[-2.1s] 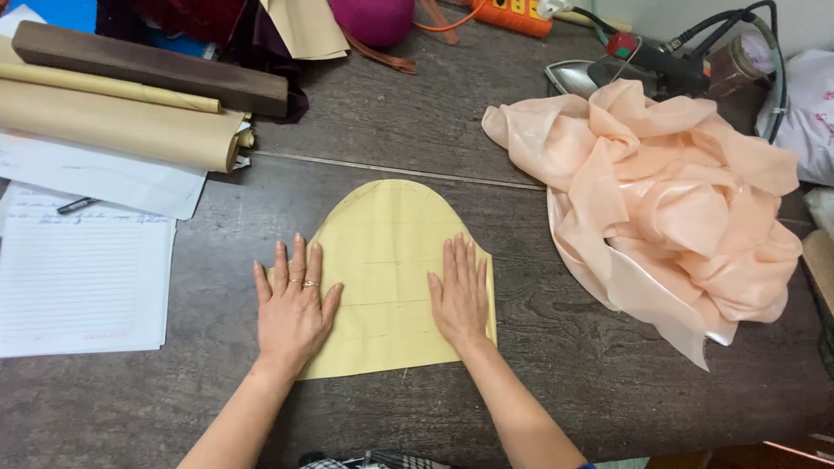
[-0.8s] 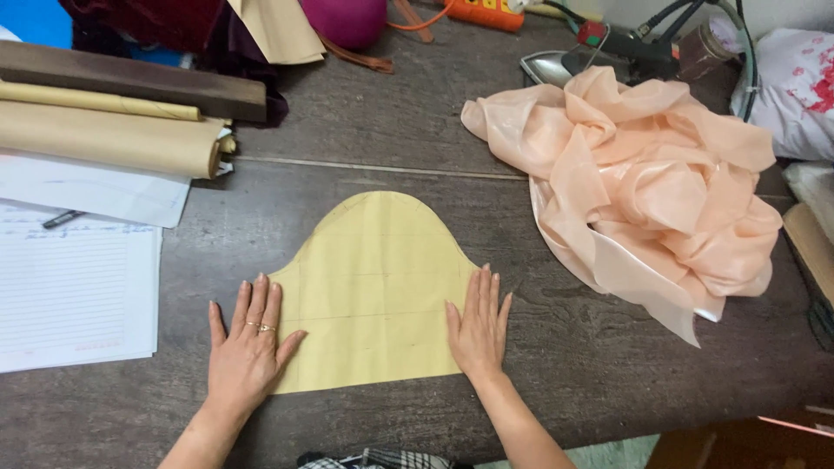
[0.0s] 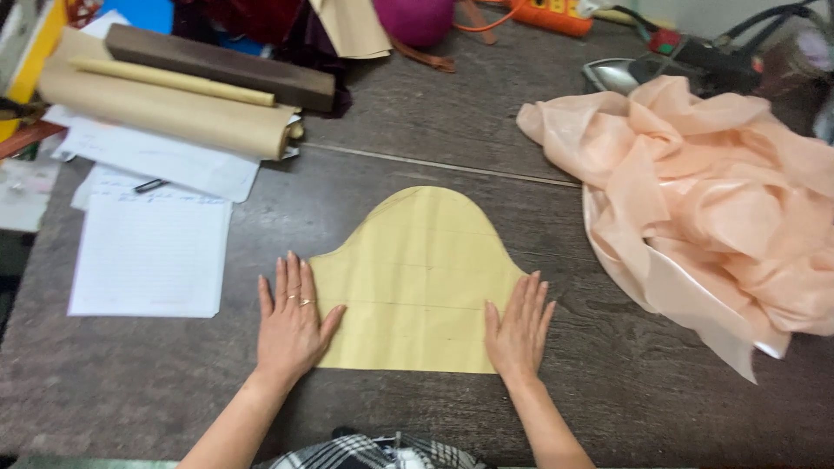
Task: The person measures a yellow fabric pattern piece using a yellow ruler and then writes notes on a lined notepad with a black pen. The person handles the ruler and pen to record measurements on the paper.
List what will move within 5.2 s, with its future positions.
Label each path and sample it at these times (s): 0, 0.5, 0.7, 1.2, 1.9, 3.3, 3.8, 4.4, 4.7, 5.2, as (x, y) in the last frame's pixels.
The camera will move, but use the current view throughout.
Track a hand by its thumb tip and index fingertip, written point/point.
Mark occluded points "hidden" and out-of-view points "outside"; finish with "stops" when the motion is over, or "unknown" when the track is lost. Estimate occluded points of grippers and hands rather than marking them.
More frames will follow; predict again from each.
yellow sleeve pattern piece: (417, 287) (411, 287) (420, 284) (406, 283) (387, 225) hidden (399, 235) (383, 272) (403, 299) (396, 289)
yellow ruler: (31, 63) (31, 63) (31, 63) (31, 63) (31, 63) outside outside (117, 153) (249, 293) (405, 314)
left hand: (345, 309)/(306, 265) (345, 308)/(302, 266) (347, 311)/(303, 267) (330, 302)/(292, 257) (279, 280)/(254, 233) outside outside (109, 378)/(127, 386) (333, 361)/(311, 377) (403, 410)/(419, 393)
right hand: (488, 306)/(523, 280) (488, 306)/(522, 279) (488, 307)/(524, 280) (474, 296)/(509, 265) (356, 267)/(362, 234) unknown

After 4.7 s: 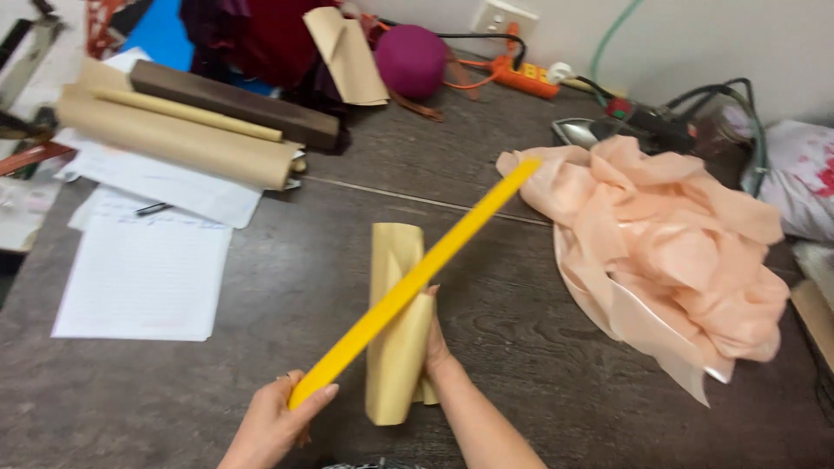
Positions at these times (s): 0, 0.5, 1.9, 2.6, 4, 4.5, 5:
yellow sleeve pattern piece: (399, 326) (391, 317) (378, 333) (376, 325) stops
yellow ruler: (414, 281) (406, 303) (430, 344) (442, 342) (419, 317) stops
left hand: (331, 387)/(308, 404) (401, 435)/(415, 418) (272, 319)/(278, 305) (299, 327)/(289, 291) (332, 325)/(300, 287) (331, 321)/(297, 283) (328, 314)/(293, 275)
right hand: (432, 284)/(398, 267) (414, 282)/(394, 286) (458, 377)/(462, 355) (453, 361)/(448, 325) (476, 342)/(484, 320) stops

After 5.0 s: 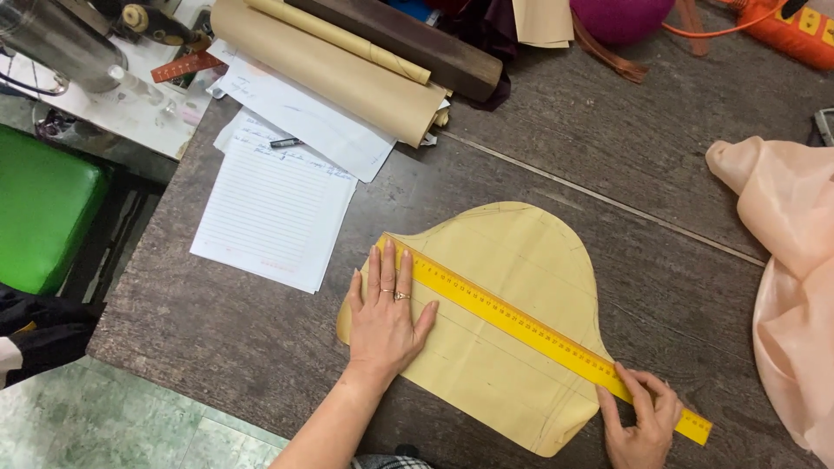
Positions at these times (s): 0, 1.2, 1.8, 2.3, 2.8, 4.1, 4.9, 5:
yellow sleeve pattern piece: (485, 323) (518, 294) stops
yellow ruler: (541, 337) (500, 321) (497, 317) (498, 317) (504, 319) (574, 322) (580, 295) (581, 297)
left hand: (434, 302)/(406, 251) (442, 303)/(412, 247) (439, 304)/(411, 248) (439, 303)/(412, 248) (439, 303)/(411, 248) (463, 340)/(452, 286) (439, 355)/(432, 305) (423, 354)/(418, 308)
right hand: (601, 388)/(623, 366) (605, 383)/(636, 373) (603, 382)/(637, 381) (603, 382)/(635, 382) (605, 385)/(635, 383) (561, 277)/(580, 249) (532, 306)/(531, 281) (525, 291)/(522, 274)

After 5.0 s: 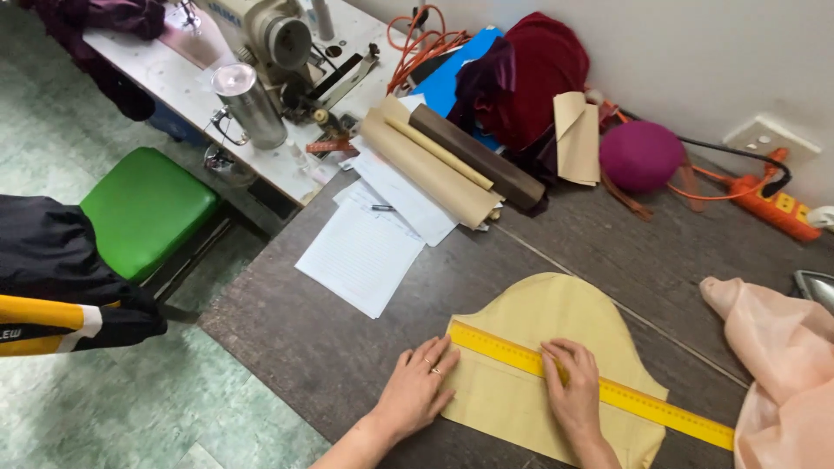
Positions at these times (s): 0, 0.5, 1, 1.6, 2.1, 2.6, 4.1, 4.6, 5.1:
black pen: (383, 207) (383, 207) (390, 202) (414, 247) (410, 264) (377, 236) (359, 240) (357, 231) (358, 233)
lined notepad: (361, 254) (394, 263) (391, 260) (382, 275) (395, 288) (400, 286) stops
left hand: (452, 390)/(455, 350) (342, 276)/(342, 248) (324, 244)/(328, 232) (318, 242)/(320, 241) (333, 245)/(338, 245) (357, 212)/(335, 214) (357, 212)/(342, 213) stops
right hand: (543, 357)/(542, 344) (438, 273)/(433, 268) (414, 221)/(408, 208) (436, 256)/(434, 259) (416, 270)/(425, 273) (380, 243)/(387, 239) (356, 241)/(358, 242) stops

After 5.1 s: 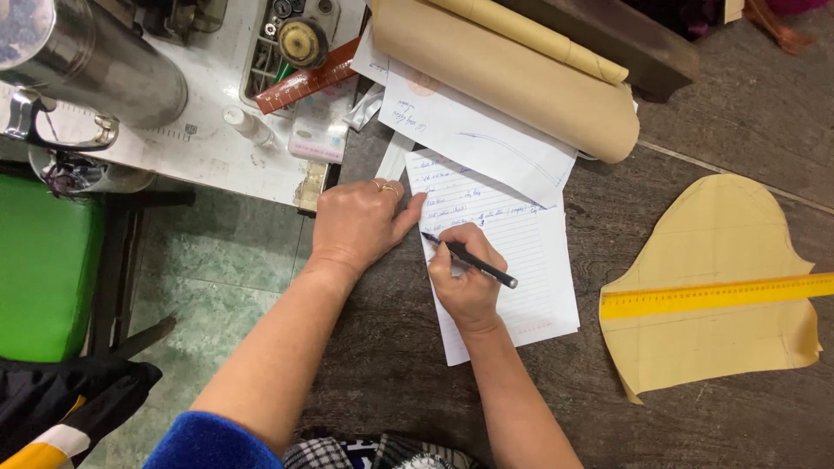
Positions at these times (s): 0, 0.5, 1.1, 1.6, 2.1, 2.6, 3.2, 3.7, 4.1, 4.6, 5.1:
black pen: (469, 259) (487, 287) (476, 281) (485, 280) (485, 277) (485, 275) (489, 273) (491, 272) (500, 268) (503, 266) (511, 267)
right hand: (444, 243)/(444, 243) (457, 265)/(454, 268) (448, 262)/(447, 262) (453, 262)/(453, 263) (456, 260)/(454, 261) (456, 259)/(454, 260) (456, 258)/(456, 260) (458, 258)/(458, 257) (466, 253)/(466, 252) (466, 253)/(466, 254) (477, 252)/(476, 252)

